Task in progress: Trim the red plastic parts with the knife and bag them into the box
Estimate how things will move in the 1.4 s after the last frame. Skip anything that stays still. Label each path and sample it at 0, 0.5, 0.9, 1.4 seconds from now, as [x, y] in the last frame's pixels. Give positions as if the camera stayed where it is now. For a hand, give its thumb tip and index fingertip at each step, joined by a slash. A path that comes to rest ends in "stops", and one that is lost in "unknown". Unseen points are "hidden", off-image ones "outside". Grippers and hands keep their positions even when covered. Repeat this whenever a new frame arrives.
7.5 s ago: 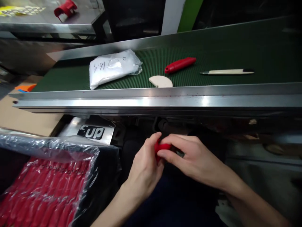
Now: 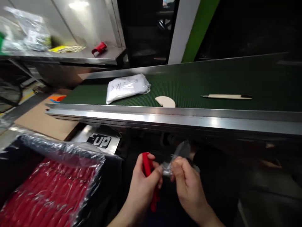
red plastic part: [150, 180] [164, 167] [178, 173] [167, 173]
small clear plastic bag: [177, 159] [171, 165] [166, 170] [160, 167]
left hand: [161, 163]/[152, 157] [161, 173]/[158, 148] [154, 155]/[153, 157] [156, 161]/[157, 163]
right hand: [175, 163]/[173, 174] [167, 168]/[163, 169] [200, 198]/[192, 195] [187, 192]/[174, 187]

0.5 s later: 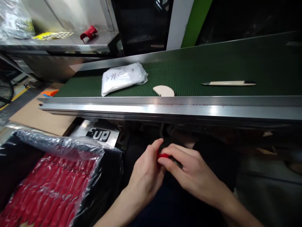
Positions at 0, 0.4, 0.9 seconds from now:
red plastic part: [163, 157] [177, 162] [166, 162]
small clear plastic bag: [170, 155] [165, 160] [158, 157]
left hand: [160, 163]/[157, 139] [153, 146]/[152, 148] [154, 151]/[155, 153]
right hand: [165, 158]/[161, 158] [199, 185]/[191, 182] [186, 179]/[173, 175]

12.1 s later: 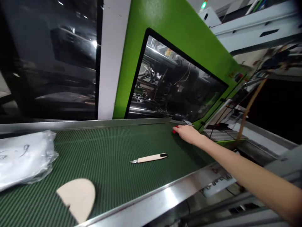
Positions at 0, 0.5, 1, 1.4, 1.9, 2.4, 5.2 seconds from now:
craft knife with cream handle: [149, 158] [149, 158] [149, 159] [165, 171] outside outside outside
red plastic part: [175, 131] [148, 144] [148, 141] stops
right hand: [175, 137]/[175, 132] [155, 162]/[141, 152] [148, 174]/[140, 169] [159, 205]/[144, 198] unknown

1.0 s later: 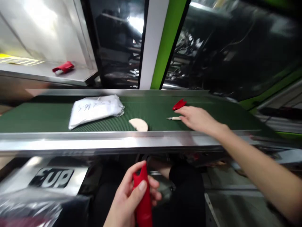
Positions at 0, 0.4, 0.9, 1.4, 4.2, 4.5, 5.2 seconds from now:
craft knife with cream handle: [179, 118] [193, 123] [168, 176] [176, 177] [245, 199] [239, 205] [218, 225]
red plastic part: [143, 197] [135, 211] [140, 208] [140, 207] hidden [174, 178] [164, 188]
left hand: [144, 180]/[145, 168] [133, 185]/[143, 177] [140, 182]/[143, 180] [141, 181]/[142, 178] unknown
right hand: [180, 119]/[174, 117] [188, 128]/[178, 123] [178, 190]/[166, 178] [178, 185]/[163, 176] [246, 191]/[241, 176] [180, 214]/[185, 192] [191, 202]/[187, 194]

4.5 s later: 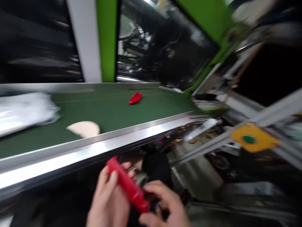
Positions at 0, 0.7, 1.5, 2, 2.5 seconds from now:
craft knife with cream handle: [188, 175] [161, 210] [152, 200] [148, 204] [151, 189]
red plastic part: [128, 185] [114, 205] [112, 195] [106, 198] [114, 198]
left hand: [115, 173]/[113, 167] [85, 217]/[91, 200] [85, 213]/[88, 193] [79, 214]/[87, 203] [80, 224]/outside
right hand: [136, 222]/[141, 193] [145, 203]/[140, 197] [138, 198]/[133, 192] [133, 201]/[127, 192] [140, 191]/[139, 178]

